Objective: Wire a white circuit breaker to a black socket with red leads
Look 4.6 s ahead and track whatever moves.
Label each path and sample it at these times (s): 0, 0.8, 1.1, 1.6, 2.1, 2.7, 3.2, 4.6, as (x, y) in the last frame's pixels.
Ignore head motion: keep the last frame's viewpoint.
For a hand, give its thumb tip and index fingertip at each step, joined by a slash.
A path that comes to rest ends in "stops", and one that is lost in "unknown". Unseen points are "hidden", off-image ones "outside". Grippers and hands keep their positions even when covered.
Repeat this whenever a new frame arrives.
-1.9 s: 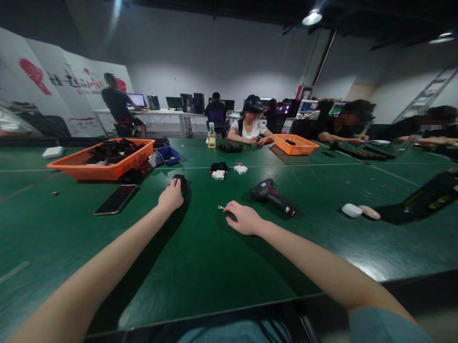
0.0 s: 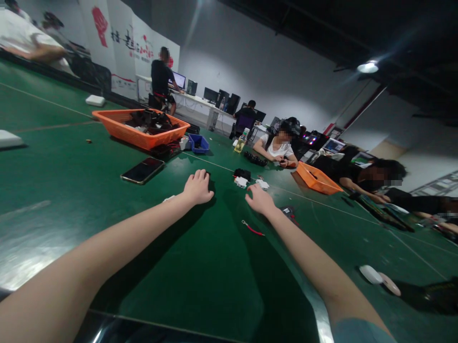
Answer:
white circuit breaker: (242, 182) (242, 211) (245, 216) (248, 217) (248, 217) (247, 217) stops
left hand: (212, 190)/(209, 176) (210, 189)/(210, 181) (214, 190)/(211, 184) (217, 193)/(209, 189) stops
right hand: (246, 195)/(247, 191) (240, 226)/(241, 213) (247, 235)/(247, 219) (251, 237)/(250, 222) (251, 237)/(250, 222) (249, 236)/(248, 220) (248, 236)/(248, 220) (247, 185)/(250, 182)

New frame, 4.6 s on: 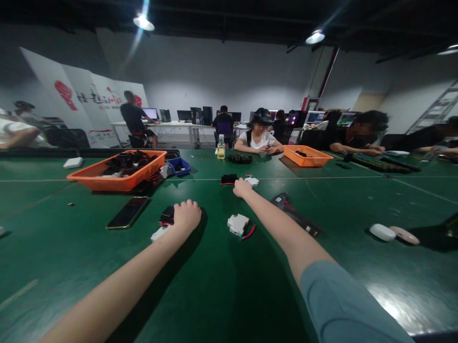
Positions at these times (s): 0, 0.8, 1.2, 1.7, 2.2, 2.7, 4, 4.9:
black socket: (229, 178) (229, 178) (229, 178) (229, 178) (229, 178) (229, 178) (231, 188) (253, 216)
black socket: (169, 214) (169, 215) (168, 216) (168, 216) (172, 215) (175, 214) (175, 214) (180, 212)
white circuit breaker: (160, 233) (160, 233) (160, 233) (160, 233) hidden hidden (169, 229) (178, 230)
red lead wire: (229, 184) (232, 192) (235, 200) (251, 230) (248, 236) stops
left hand: (200, 207)/(194, 209) (200, 207)/(195, 209) (200, 207)/(195, 208) (200, 207)/(195, 209) (197, 217)/(195, 205) (185, 235)/(186, 225) (169, 246)/(182, 231) (180, 235)/(188, 221)
right hand: (232, 189)/(235, 185) (234, 193)/(234, 188) (241, 202)/(242, 201) (254, 225)/(258, 235) (255, 228)/(259, 234) (253, 226)/(259, 234) (229, 190)/(232, 185) (254, 218)/(255, 211)

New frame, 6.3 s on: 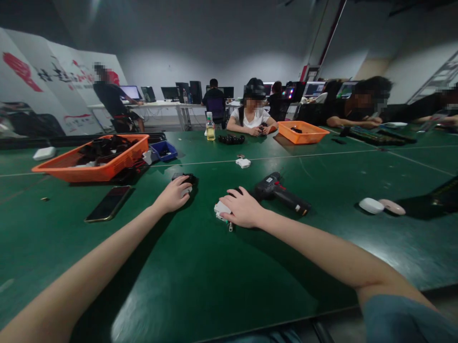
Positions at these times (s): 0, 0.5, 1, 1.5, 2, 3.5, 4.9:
black socket: (186, 179) (215, 165) (222, 161) stops
white circuit breaker: (186, 191) (218, 173) (227, 168) (225, 169) stops
left hand: (188, 194)/(193, 187) (220, 176)/(223, 171) (230, 169)/(232, 162) (227, 171)/(226, 166) (221, 176)/(219, 175) (222, 189)/(226, 188) (204, 234)/(223, 221)
right hand: (220, 215)/(220, 201) (219, 214)/(221, 199) (220, 213)/(221, 199) (220, 215)/(221, 201) (221, 215)/(222, 202) (221, 215)/(223, 204) (238, 226)/(230, 221)

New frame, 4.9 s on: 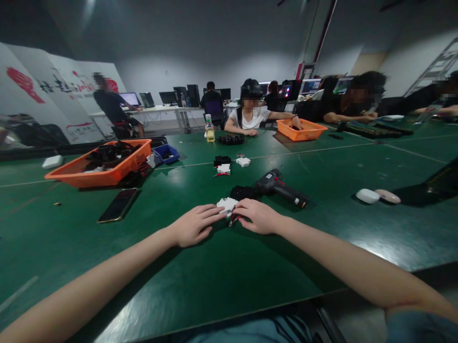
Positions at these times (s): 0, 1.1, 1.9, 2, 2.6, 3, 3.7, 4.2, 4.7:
white circuit breaker: (227, 205) (213, 206) (215, 208) (215, 209) (215, 212) (215, 211) (215, 211) (215, 213) (224, 232)
red lead wire: hidden (245, 220) (243, 208) stops
red lead wire: (234, 218) (245, 217) (242, 207) (245, 209) (247, 212) (247, 210) stops
left hand: (209, 229)/(227, 216) (211, 217)/(205, 201) (209, 220)/(209, 196) (209, 219)/(210, 197) (211, 221)/(212, 210) (211, 219)/(208, 217) (211, 219)/(207, 217) (210, 219)/(210, 214) (217, 242)/(221, 235)
right hand: (241, 220)/(233, 215) (249, 225)/(251, 218) (246, 211)/(251, 212) (245, 213)/(251, 212) (262, 222)/(266, 219) (257, 217)/(265, 218) (250, 219)/(264, 217) (256, 214)/(263, 218) (259, 216)/(265, 218)

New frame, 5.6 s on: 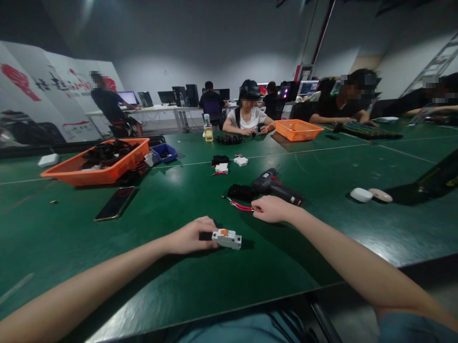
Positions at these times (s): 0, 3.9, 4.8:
white circuit breaker: (227, 239) (226, 230) (227, 229)
left hand: (219, 248)/(223, 241) (218, 244)/(217, 234) (211, 227)/(211, 225)

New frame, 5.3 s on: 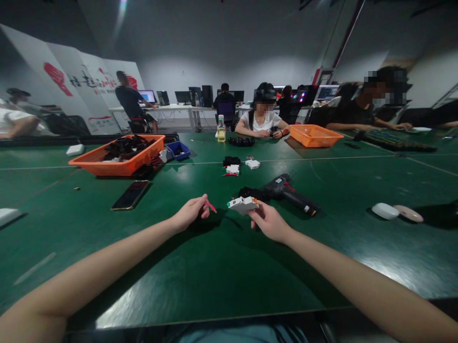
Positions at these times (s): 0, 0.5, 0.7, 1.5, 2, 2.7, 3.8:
white circuit breaker: (243, 205) (242, 205) (242, 205) (237, 212) stops
left hand: (207, 195)/(205, 210) (209, 198)/(206, 205) (208, 200)/(207, 201) (210, 206)/(208, 206) stops
right hand: (248, 212)/(244, 208) (246, 209)/(244, 213) (246, 209)/(244, 213) (243, 215)/(239, 215) (244, 216)/(239, 215) (245, 218)/(241, 218) (246, 217)/(247, 220)

